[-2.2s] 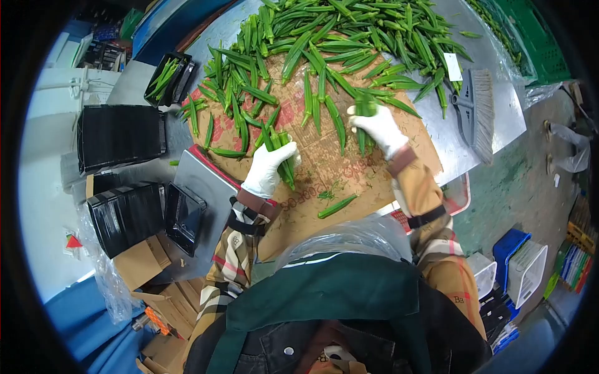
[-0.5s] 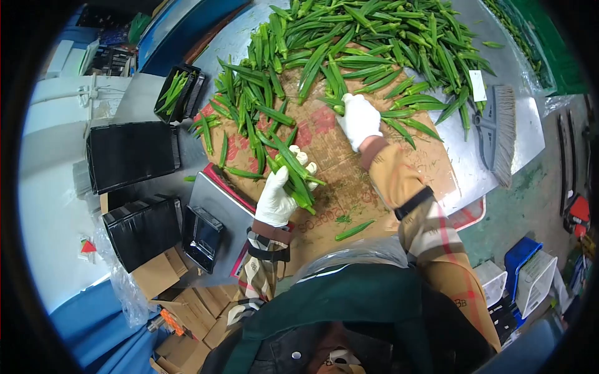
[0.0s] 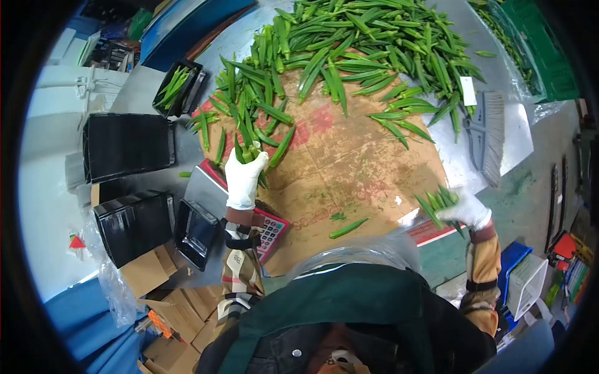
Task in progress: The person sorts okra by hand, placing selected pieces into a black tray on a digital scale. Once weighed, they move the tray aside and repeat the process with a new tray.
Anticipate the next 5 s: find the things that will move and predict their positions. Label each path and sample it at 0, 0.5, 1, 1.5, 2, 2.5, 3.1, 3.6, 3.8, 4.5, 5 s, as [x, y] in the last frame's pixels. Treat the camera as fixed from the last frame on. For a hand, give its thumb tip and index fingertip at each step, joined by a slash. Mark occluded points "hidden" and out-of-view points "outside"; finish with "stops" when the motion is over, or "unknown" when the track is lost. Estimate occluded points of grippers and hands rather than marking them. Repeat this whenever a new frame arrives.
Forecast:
bunch of okra: [250, 157] [302, 160] [310, 189] [354, 225] [334, 213] [326, 221] [221, 249] [175, 254] stops
bunch of okra: [440, 207] [386, 123] [424, 143] [419, 174] [385, 200] [367, 213] [249, 233] [194, 246] [194, 246] [194, 246] hidden
left hand: [264, 154]/[257, 145] [313, 163]/[310, 158] [321, 198]/[323, 189] [347, 230]/[347, 224] [344, 215]/[345, 208] [333, 222]/[340, 209] [214, 246]/[216, 224] [145, 242]/[157, 228] [140, 265]/[147, 251] [181, 261]/[171, 257] [187, 237]/[176, 231]
right hand: [438, 219]/[434, 201] [391, 131]/[394, 121] [419, 155]/[423, 143] [414, 175]/[417, 162] [380, 209]/[377, 195] [359, 225]/[353, 212] [231, 236]/[226, 229] [192, 250]/[197, 241] [282, 214]/[275, 213] [305, 211]/[298, 210] [306, 214]/[298, 213]

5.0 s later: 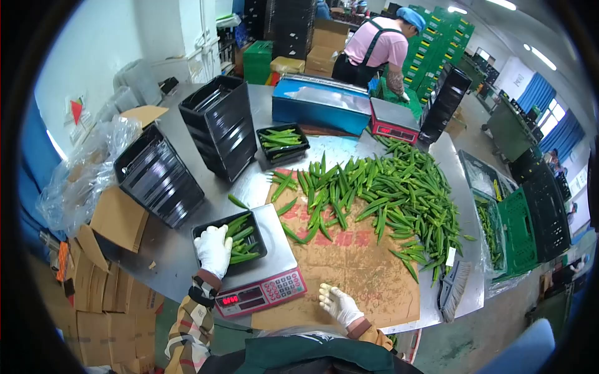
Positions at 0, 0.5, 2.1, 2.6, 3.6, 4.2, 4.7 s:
black plastic tray: [231, 242] [231, 242] [283, 133] stops
bunch of okra: [239, 240] [239, 240] [282, 132] stops
okra pod: hidden [295, 271] [337, 282] [326, 281] [397, 286] [455, 257] [466, 322]
left hand: [230, 241]/[225, 229] [281, 270]/[285, 261] [269, 141]/[265, 142] [139, 165]/[136, 161] [250, 256]/[253, 247] [385, 259]/[389, 250] [377, 245]/[378, 240]
right hand: [332, 287]/[322, 285] [325, 277]/[300, 282] [338, 277]/[331, 276] [323, 283]/[319, 276] [390, 285]/[386, 285] [449, 258]/[454, 256] [460, 320]/[464, 320]

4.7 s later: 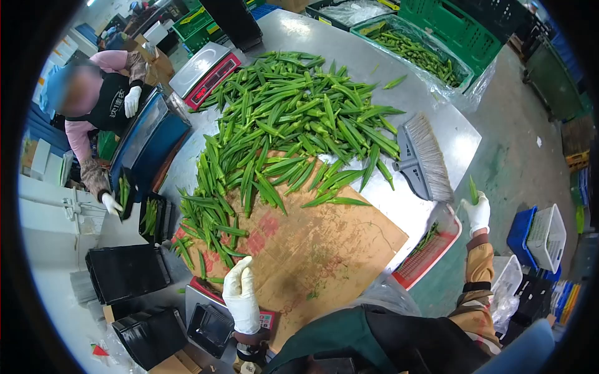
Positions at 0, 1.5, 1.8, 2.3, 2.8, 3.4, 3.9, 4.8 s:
loose heap of okra: hidden [287, 264] [292, 272] [277, 265] [304, 282] [305, 281] [299, 291] hidden
bunch of okra: hidden hidden hidden hidden [335, 225] [306, 259] [354, 234] [398, 256]
left hand: [249, 271]/[247, 263] [252, 266]/[243, 259] [258, 291]/[251, 283] [269, 294]/[250, 285] [311, 306]/[298, 284] [307, 302]/[289, 275] [257, 313]/[255, 304] [289, 319]/[289, 305]
right hand: [463, 196]/[469, 190] [287, 274]/[270, 260] [298, 225]/[293, 212] [288, 248]/[271, 231] [341, 234]/[328, 217] [316, 263]/[300, 255] [357, 245]/[354, 232] [394, 266]/[391, 254]

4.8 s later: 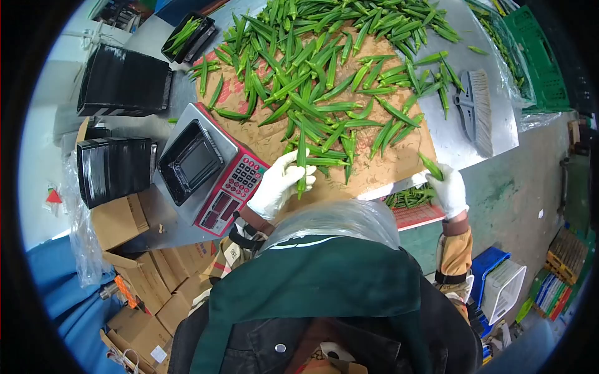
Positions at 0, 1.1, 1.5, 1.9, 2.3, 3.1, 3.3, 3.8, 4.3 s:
bunch of okra: [301, 163] [328, 163] [325, 160] [312, 158] [305, 151] [338, 142] [327, 109] [326, 148] [333, 154]
bunch of okra: [431, 167] [394, 151] [354, 118] [405, 152] [349, 150] [414, 113] [424, 123] [399, 149] [357, 157]
left hand: [303, 169]/[307, 156] [319, 169]/[321, 149] [317, 167]/[316, 147] [305, 159]/[334, 154] [315, 159]/[325, 149] [329, 133]/[332, 129] [334, 125]/[330, 113] [328, 141]/[343, 131] [323, 140]/[339, 131]
right hand: [424, 175]/[426, 163] [390, 160]/[393, 152] [363, 129]/[362, 114] [401, 157]/[393, 141] [343, 163]/[355, 151] [400, 124]/[412, 120] [409, 133]/[418, 125] [391, 159]/[391, 151] [347, 162]/[342, 147]

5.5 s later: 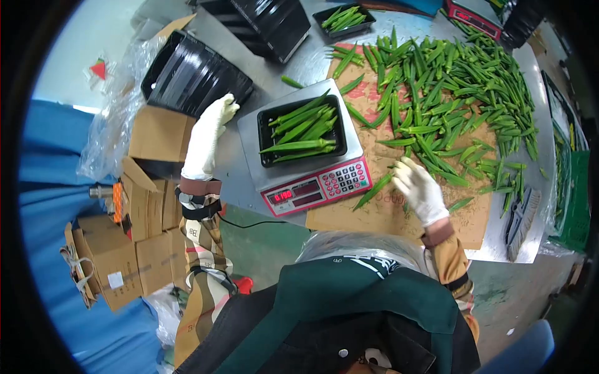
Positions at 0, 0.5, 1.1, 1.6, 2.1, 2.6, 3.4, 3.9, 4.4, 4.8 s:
black plastic tray: [301, 130] [301, 130] [301, 130] [301, 130] [296, 135] [337, 76] [360, 22] stops
black plastic tray: hidden hidden hidden hidden hidden hidden hidden hidden [241, 62] [314, 129]
bunch of okra: [301, 129] [301, 129] [278, 137] [291, 136] [294, 136] [335, 75] [353, 24] stops
bunch of okra: hidden hidden hidden hidden hidden [410, 144] [452, 148] [415, 182] [448, 211] [450, 178]
left hand: [217, 104]/[232, 99] [261, 118]/[252, 105] [327, 116]/[326, 106] [230, 121]/[230, 115] [261, 142]/[260, 139] [295, 85]/[293, 87] [297, 18]/[285, 3] [155, 84]/[156, 83] [218, 97]/[212, 95] [297, 161]/[301, 148]
right hand: [418, 166]/[403, 160] [427, 200]/[418, 194] [424, 205]/[416, 199] [419, 185]/[422, 176] [414, 171]/[415, 167] [422, 161]/[418, 153] [441, 153]/[437, 139] [407, 195]/[403, 187] [438, 206]/[437, 207] [456, 189]/[460, 173]

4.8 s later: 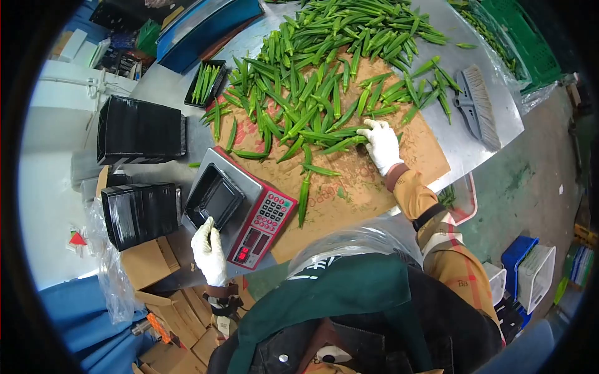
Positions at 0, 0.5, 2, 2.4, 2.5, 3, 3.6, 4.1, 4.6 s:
bunch of okra: [356, 140] [429, 135] [410, 139] [367, 139] [395, 153] [364, 166] [331, 141] [345, 89] [375, 83]
bunch of okra: hidden hidden [311, 146] [298, 152] [295, 154] [311, 189] [305, 116] [287, 90] [324, 93]
left hand: [215, 232]/[211, 221] [255, 204]/[253, 192] [306, 136]/[317, 132] [298, 140]/[307, 142] [297, 147]/[302, 149] [314, 201]/[297, 189] [309, 123]/[297, 120] [295, 96]/[290, 93] [317, 94]/[317, 91]
right hand: [370, 144]/[361, 128] [416, 143]/[416, 135] [404, 139]/[400, 137] [375, 147]/[374, 135] [398, 163]/[400, 154] [373, 168]/[362, 152] [340, 142]/[336, 132] [337, 100]/[342, 93] [367, 94]/[378, 86]

